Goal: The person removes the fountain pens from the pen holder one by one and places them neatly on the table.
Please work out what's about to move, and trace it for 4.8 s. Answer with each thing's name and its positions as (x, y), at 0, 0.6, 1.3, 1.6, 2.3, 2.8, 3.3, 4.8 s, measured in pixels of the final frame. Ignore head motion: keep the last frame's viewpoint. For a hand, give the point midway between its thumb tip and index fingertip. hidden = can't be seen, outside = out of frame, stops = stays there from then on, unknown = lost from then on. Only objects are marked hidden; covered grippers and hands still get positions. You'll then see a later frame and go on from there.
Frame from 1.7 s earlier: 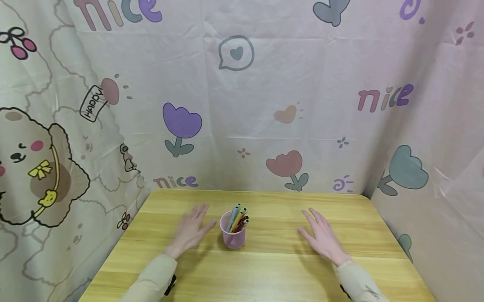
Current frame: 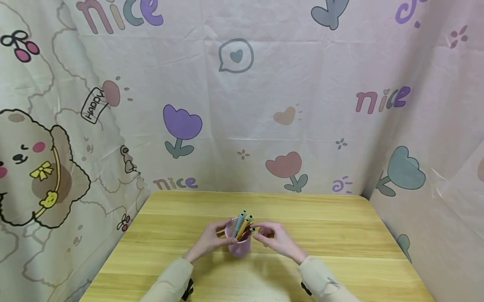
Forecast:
dark red fountain pen: (245, 234) (245, 235) (245, 235) (246, 235) (250, 232) (254, 229) (262, 223) (285, 237)
right hand: (247, 235) (241, 237) (241, 237) (244, 236) (252, 231) (262, 226) (274, 221) (282, 228)

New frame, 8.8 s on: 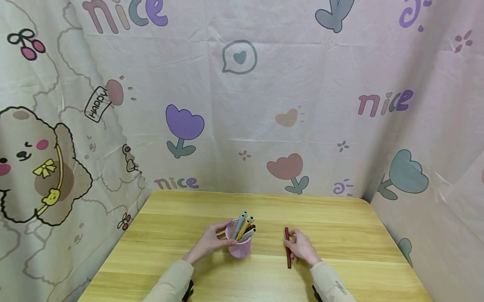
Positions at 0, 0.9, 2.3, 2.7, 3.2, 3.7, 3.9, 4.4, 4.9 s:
right hand: (282, 241) (282, 242) (283, 242) (284, 243) (284, 244) (280, 240) (276, 239) (264, 238) (256, 238)

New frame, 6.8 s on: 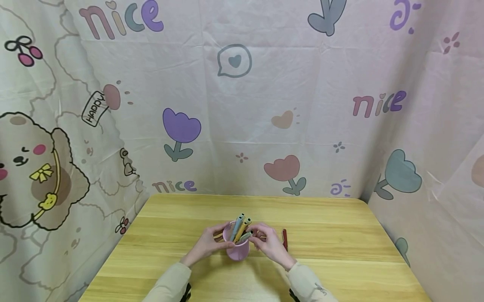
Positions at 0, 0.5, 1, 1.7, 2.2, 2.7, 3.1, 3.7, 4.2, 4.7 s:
pale green fountain pen: (244, 238) (245, 237) (248, 235) (258, 229) (266, 227) (272, 224) (282, 225) (290, 233) (293, 240) (296, 245)
right hand: (243, 238) (243, 237) (247, 234) (262, 225) (274, 220) (276, 220) (279, 225) (285, 225) (289, 235) (291, 239)

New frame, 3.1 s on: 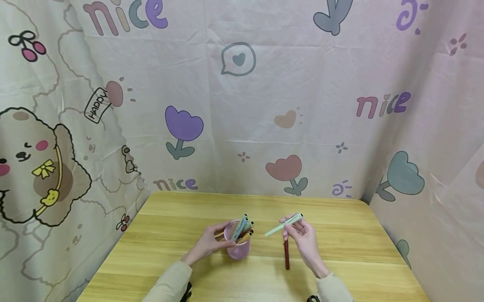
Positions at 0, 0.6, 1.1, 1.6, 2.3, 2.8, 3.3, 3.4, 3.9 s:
pale green fountain pen: (284, 225) (291, 233) (294, 240) (297, 245) (297, 248) stops
right hand: (281, 225) (287, 225) (290, 235) (293, 239) (292, 244) stops

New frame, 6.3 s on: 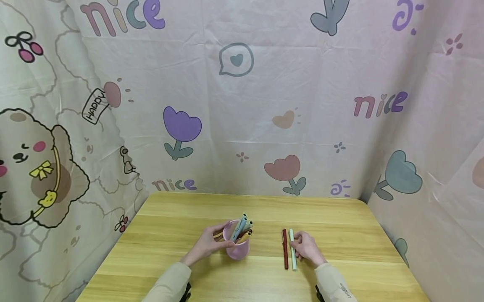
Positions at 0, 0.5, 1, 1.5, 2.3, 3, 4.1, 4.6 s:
right hand: (289, 244) (289, 243) (284, 237) (271, 231) (247, 233) (243, 235) stops

